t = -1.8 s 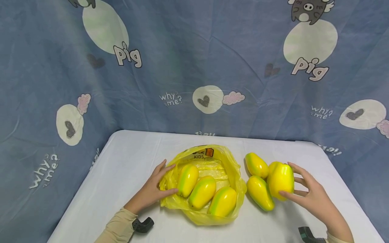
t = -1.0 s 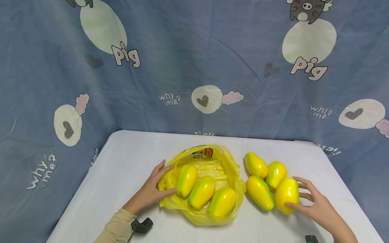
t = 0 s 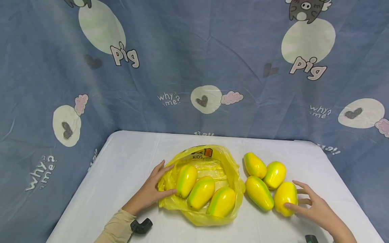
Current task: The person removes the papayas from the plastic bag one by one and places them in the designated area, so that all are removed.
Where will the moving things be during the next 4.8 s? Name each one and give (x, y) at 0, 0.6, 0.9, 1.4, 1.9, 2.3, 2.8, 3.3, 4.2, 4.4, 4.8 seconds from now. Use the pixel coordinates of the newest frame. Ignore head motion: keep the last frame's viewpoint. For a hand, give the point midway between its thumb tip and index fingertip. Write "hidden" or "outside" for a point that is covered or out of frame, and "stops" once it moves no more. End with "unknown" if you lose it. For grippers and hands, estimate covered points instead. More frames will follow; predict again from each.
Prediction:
right hand: (282, 189) (283, 190) (283, 190) (284, 189) (287, 185) (283, 184) (273, 182) (260, 181) (231, 176) (225, 175) (213, 172)

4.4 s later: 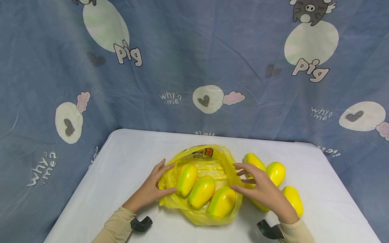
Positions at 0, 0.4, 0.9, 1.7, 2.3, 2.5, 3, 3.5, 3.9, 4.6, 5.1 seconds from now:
right hand: (226, 175) (214, 172) (203, 168) (190, 168) (179, 170) (176, 170) (175, 171) (174, 173) (173, 176) (174, 174) (178, 171)

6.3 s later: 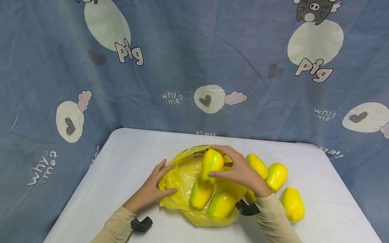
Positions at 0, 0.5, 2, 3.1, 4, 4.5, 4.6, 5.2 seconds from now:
yellow-green papaya: (213, 166) (233, 162) (296, 162) (304, 177) (297, 179) stops
right hand: (204, 159) (225, 156) (292, 156) (299, 168) (292, 171) (297, 171) (299, 171) (304, 166)

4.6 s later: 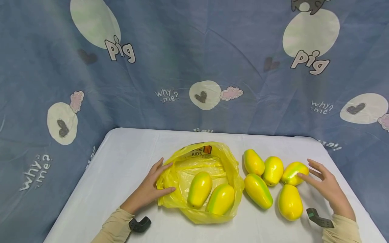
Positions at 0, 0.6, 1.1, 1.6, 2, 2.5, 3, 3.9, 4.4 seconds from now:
right hand: (297, 166) (302, 161) (294, 157) (279, 158) (269, 160) (254, 165) (237, 170) (208, 174) (193, 179)

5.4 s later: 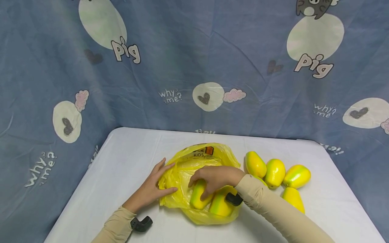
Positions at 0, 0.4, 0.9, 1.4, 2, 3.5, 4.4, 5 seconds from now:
yellow-green papaya: (202, 193) (203, 187) (202, 187) (201, 187) (203, 181) (221, 173) (245, 165) (270, 165)
right hand: (190, 192) (192, 183) (192, 186) (192, 185) (195, 179) (213, 168) (241, 160) (266, 157)

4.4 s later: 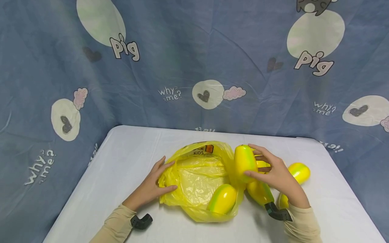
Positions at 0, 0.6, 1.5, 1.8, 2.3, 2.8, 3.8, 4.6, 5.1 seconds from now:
yellow-green papaya: (245, 163) (270, 162) (304, 171) (310, 176) (314, 183) (311, 191) (310, 195) (313, 195) (313, 195)
right hand: (241, 158) (266, 155) (299, 164) (305, 168) (311, 174) (306, 182) (304, 183) (309, 180) (311, 178)

